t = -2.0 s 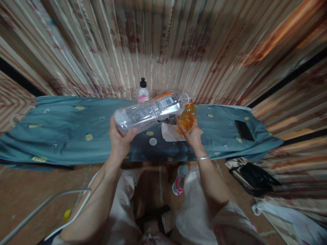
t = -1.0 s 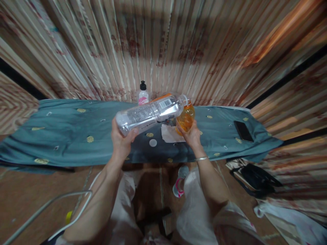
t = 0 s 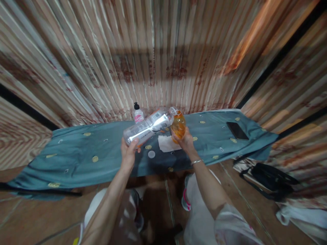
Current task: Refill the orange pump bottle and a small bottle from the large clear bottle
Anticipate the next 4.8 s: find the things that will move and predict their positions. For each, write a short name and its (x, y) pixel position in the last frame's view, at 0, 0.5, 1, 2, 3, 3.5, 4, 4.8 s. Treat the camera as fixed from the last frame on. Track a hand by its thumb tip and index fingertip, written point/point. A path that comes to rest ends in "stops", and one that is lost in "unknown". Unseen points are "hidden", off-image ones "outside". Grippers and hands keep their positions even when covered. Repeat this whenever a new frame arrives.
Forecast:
large clear bottle with silver label: (148, 127) (151, 129) (146, 130) (159, 140) (142, 132) (139, 132) (138, 130) (137, 129)
orange pump bottle: (178, 126) (179, 127) (177, 126) (177, 123) (172, 129) stops
left hand: (138, 138)/(132, 134) (139, 137)/(139, 136) (134, 138)/(136, 136) (143, 144)/(144, 144) (126, 137)/(129, 136) (124, 137)/(126, 135) (122, 134)/(125, 134) (127, 138)/(124, 135)
right hand: (172, 134)/(181, 128) (173, 134)/(182, 127) (170, 134)/(180, 128) (174, 136)/(174, 130) (168, 137)/(174, 127) stops

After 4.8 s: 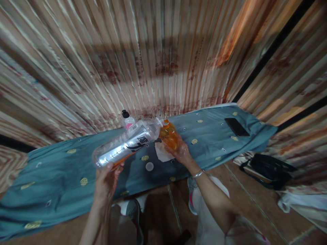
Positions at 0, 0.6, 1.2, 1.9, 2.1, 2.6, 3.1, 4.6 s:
left hand: (116, 161)/(113, 154) (112, 159)/(107, 157) (112, 159)/(107, 158) (114, 158)/(110, 155) stops

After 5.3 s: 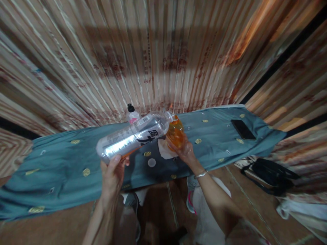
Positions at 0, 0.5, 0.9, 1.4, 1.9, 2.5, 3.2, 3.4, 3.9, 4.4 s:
large clear bottle with silver label: (134, 137) (137, 137) stops
left hand: (122, 152)/(117, 147) (122, 154)/(121, 149) (125, 154)/(121, 151) (128, 155)/(125, 152) (127, 154)/(125, 152) (126, 155)/(121, 150) (127, 154)/(122, 149) (127, 154)/(121, 148) (128, 153)/(121, 147) (126, 154)/(121, 151)
right hand: (170, 143)/(175, 131) (170, 143)/(178, 133) (170, 143)/(179, 133) (170, 143)/(178, 132) (170, 143)/(178, 133) (170, 143)/(179, 135) stops

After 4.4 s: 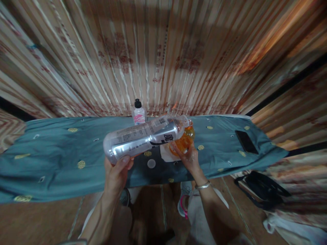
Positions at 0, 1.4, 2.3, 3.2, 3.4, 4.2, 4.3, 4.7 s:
left hand: (131, 154)/(124, 150) (134, 153)/(126, 147) (132, 153)/(125, 147) (132, 154)/(126, 147) (132, 154)/(125, 143) stops

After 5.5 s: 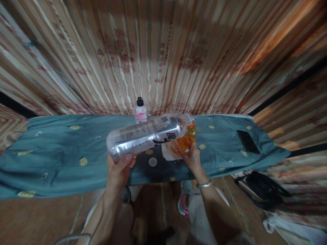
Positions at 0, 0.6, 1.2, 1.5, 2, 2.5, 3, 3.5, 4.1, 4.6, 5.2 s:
left hand: (134, 152)/(126, 142) (134, 152)/(125, 140) (135, 152)/(125, 138) (135, 152)/(126, 141) (133, 153)/(124, 136) (134, 153)/(125, 141) (135, 152)/(125, 137) stops

